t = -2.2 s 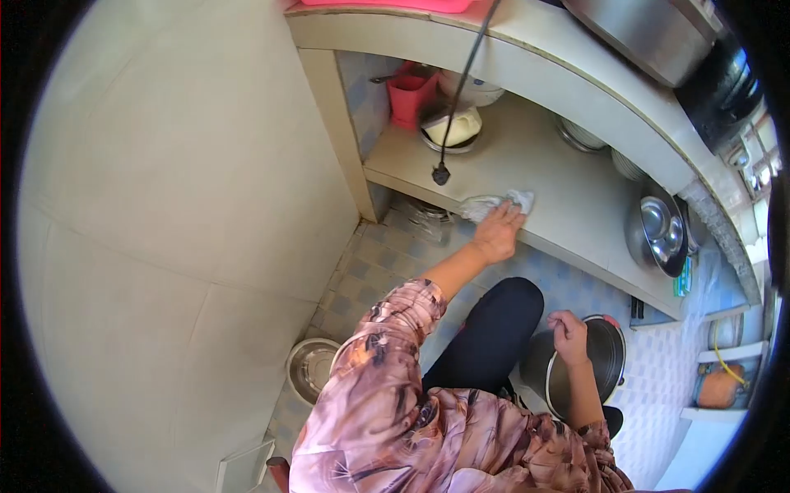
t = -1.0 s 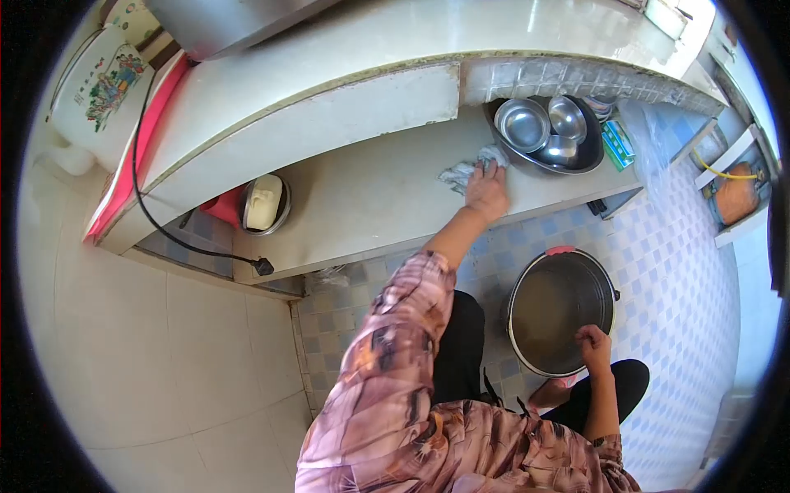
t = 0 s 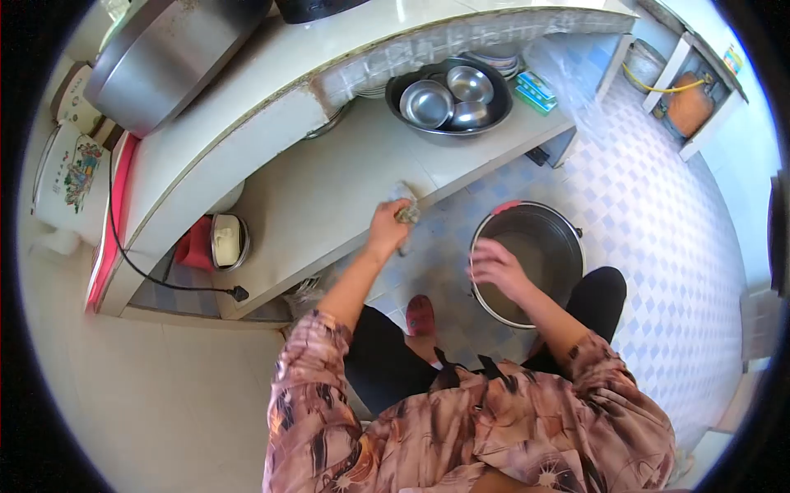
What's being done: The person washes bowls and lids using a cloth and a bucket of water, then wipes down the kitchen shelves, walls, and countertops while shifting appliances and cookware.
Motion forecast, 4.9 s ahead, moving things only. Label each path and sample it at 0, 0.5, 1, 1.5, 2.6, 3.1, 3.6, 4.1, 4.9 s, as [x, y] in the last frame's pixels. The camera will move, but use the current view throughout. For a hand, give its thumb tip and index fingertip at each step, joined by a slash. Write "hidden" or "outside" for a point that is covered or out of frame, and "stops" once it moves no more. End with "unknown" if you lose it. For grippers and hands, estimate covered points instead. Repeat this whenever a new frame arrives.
grey-white cleaning cloth: [405, 210] [523, 175] [482, 179] [555, 143] [396, 234] [366, 252] [316, 283] [282, 326] [125, 300]
left hand: [409, 225]/[410, 203] [363, 215]/[355, 199] [358, 219]/[345, 204] [356, 218]/[344, 202] [424, 326]/[432, 309] [434, 341]/[444, 322] [454, 300]/[464, 285] [286, 348]/[293, 327] [153, 300]/[122, 301]
right hand: [481, 264]/[475, 248] [529, 176]/[526, 164] [477, 183]/[485, 176] [556, 134]/[558, 132] [398, 222]/[401, 219] [372, 236]/[371, 235] [316, 270]/[313, 267] [311, 335]/[288, 326] [172, 169]/[165, 168]

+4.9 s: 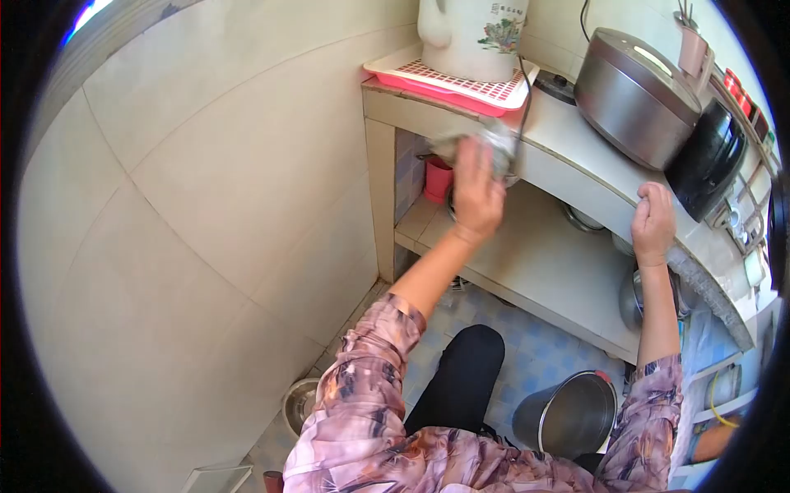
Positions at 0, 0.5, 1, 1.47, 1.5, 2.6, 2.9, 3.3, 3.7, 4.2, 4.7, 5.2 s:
grey-white cleaning cloth: [481, 145] [456, 127] [466, 160] [492, 155] [474, 141] [380, 114] [375, 155] [385, 188] [405, 185] [399, 158] [362, 228] [373, 205]
left hand: [496, 180]/[488, 145] [459, 142]/[452, 136] [471, 158]/[462, 157] [485, 151]/[473, 144] [470, 140]/[460, 132] [384, 131]/[377, 122] [373, 162]/[367, 156] [375, 154]/[369, 160] [392, 148]/[394, 153] [409, 176]/[398, 151] [375, 247]/[359, 230] [384, 216]/[366, 201]
right hand: [648, 202]/[646, 194] [646, 201]/[646, 194] [648, 205]/[647, 197] [645, 200]/[645, 194] [645, 201]/[644, 194] [642, 198]/[640, 188] [638, 197]/[639, 185] [639, 198]/[640, 186] [632, 204]/[639, 184] [630, 204]/[637, 180] [630, 186]/[636, 156] [622, 187]/[625, 162]

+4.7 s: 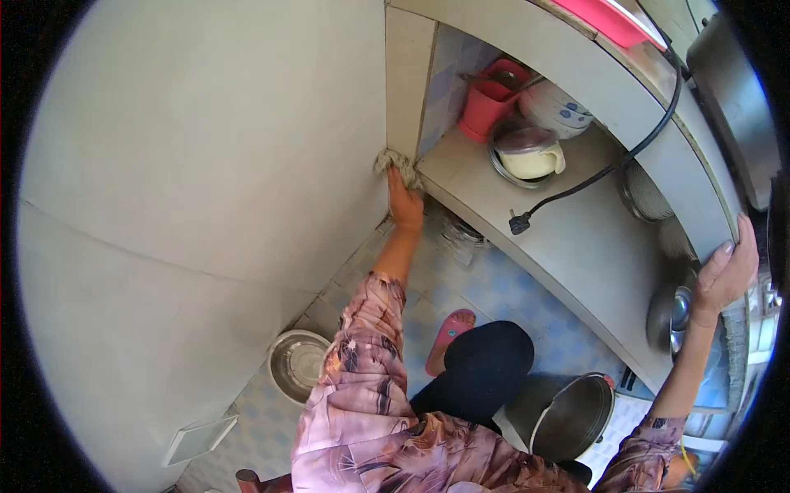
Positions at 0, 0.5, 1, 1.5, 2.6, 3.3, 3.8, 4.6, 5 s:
grey-white cleaning cloth: [396, 165] [415, 141] [408, 219] [406, 212] [408, 207] [740, 352] [743, 273] [701, 418] [620, 402]
left hand: [409, 189]/[393, 166] [428, 158]/[408, 135] [418, 226]/[410, 215] [409, 211]/[406, 207] [409, 194]/[410, 190] [734, 317]/[743, 309] [721, 199]/[717, 193] [718, 197]/[713, 183] [707, 177]/[690, 153]
right hand: [731, 241]/[745, 211] [722, 235]/[734, 208] [732, 254]/[744, 228] [736, 246]/[750, 218] [717, 247]/[738, 223] [732, 358]/[755, 337] [735, 292]/[739, 272] [713, 422]/[716, 406] [632, 402]/[628, 390]

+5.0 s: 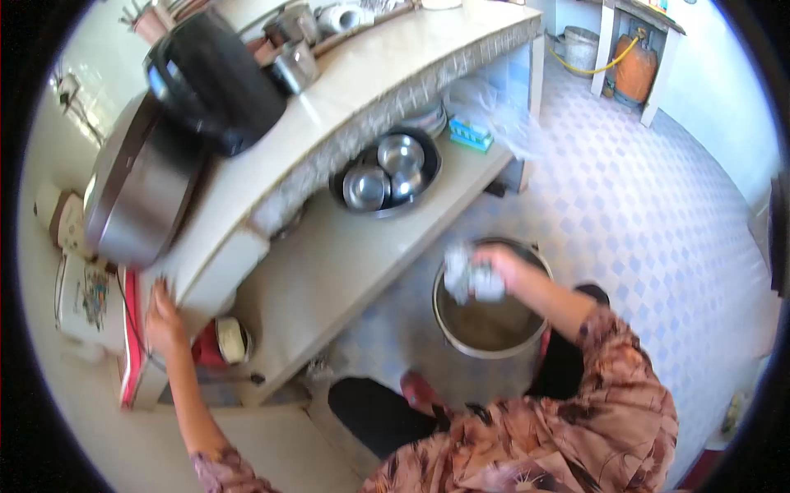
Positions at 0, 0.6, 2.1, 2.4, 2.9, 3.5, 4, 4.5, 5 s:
grey-white cleaning cloth: [470, 275] [445, 318] [388, 24] [422, 6] [462, 12] outside outside outside outside
left hand: [157, 292]/[158, 289] [157, 294]/[154, 285] [343, 71]/[326, 63] [342, 74]/[323, 65] [340, 73]/[324, 65] [342, 88]/[324, 74] [367, 74]/[333, 83] outside outside/[452, 0]
right hand: [474, 257]/[459, 261] [451, 315]/[443, 317] [423, 32]/[399, 27] [423, 20]/[414, 13] [481, 22]/[462, 12] [522, 3]/outside outside outside outside/[473, 1]

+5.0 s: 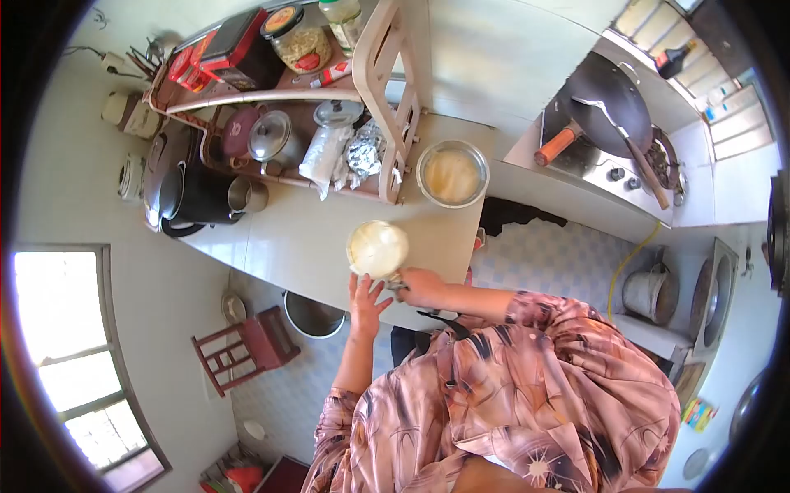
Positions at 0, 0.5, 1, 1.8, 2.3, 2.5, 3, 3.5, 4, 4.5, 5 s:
grey-white cleaning cloth: [397, 285] [450, 292] [526, 256] [435, 164] [444, 125] [436, 164] [454, 183] [457, 182] [460, 184] [433, 134] [420, 129]
cream lidded pot with handle: [377, 250] [322, 255] stops
steel bowl of lard: [452, 174] [452, 174] [453, 174] [388, 282] [394, 280] stops
pink plastic two-tier kitchen rack: [296, 111] [296, 111] [296, 111] [296, 111] [296, 111] [296, 111] [305, 110] [318, 105] [283, 97] [281, 98] [293, 94]
left hand: [365, 279]/[359, 271] [373, 264]/[359, 252] [441, 199]/[422, 193] [373, 312]/[361, 301] [354, 284]/[348, 269] [370, 211]/[354, 192] [400, 152]/[389, 149] [404, 146]/[397, 152] [376, 118]/[369, 131] [374, 124]/[368, 134] [376, 124]/[371, 127]
right hand: [401, 293]/[399, 276] [453, 290]/[441, 278] [530, 252]/[521, 238] [443, 187]/[430, 171] [445, 150]/[437, 134] [438, 186]/[428, 170] [451, 210]/[443, 193] [459, 209]/[452, 192] [462, 207]/[455, 190] [419, 139]/[415, 123] [413, 142]/[406, 125]

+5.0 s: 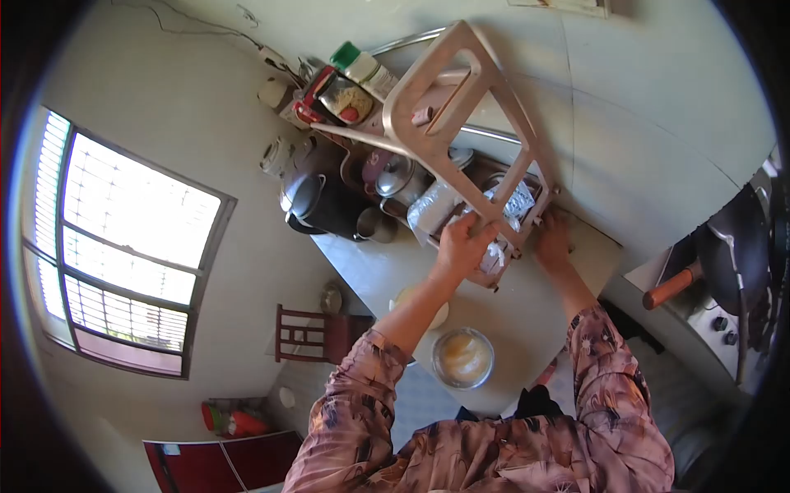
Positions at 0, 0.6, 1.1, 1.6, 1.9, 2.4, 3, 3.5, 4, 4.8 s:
grey-white cleaning cloth: [551, 226] [538, 216] [522, 238] hidden hidden hidden [531, 311] [571, 262] [546, 275] [508, 293]
pink plastic two-tier kitchen rack: [438, 154] [431, 163] [410, 156] [455, 182] [450, 179] [492, 174] [464, 182] [458, 176] [451, 169] [464, 175]
left hand: [496, 225]/[492, 224] [480, 212]/[476, 216] [463, 206]/[472, 205] [476, 208]/[475, 211] [478, 210]/[479, 215] [474, 197]/[474, 196] [479, 206]/[478, 211] [484, 211]/[478, 222] [487, 215]/[487, 211] [487, 221]/[488, 216]
right hand: [539, 238]/[538, 218] [535, 237]/[529, 216] [515, 257]/[511, 249] [464, 215]/[459, 212] [449, 213]/[445, 211] [451, 226]/[445, 227] [534, 321]/[529, 326] [582, 279]/[574, 263] [524, 240]/[520, 222] [517, 297]/[505, 286]

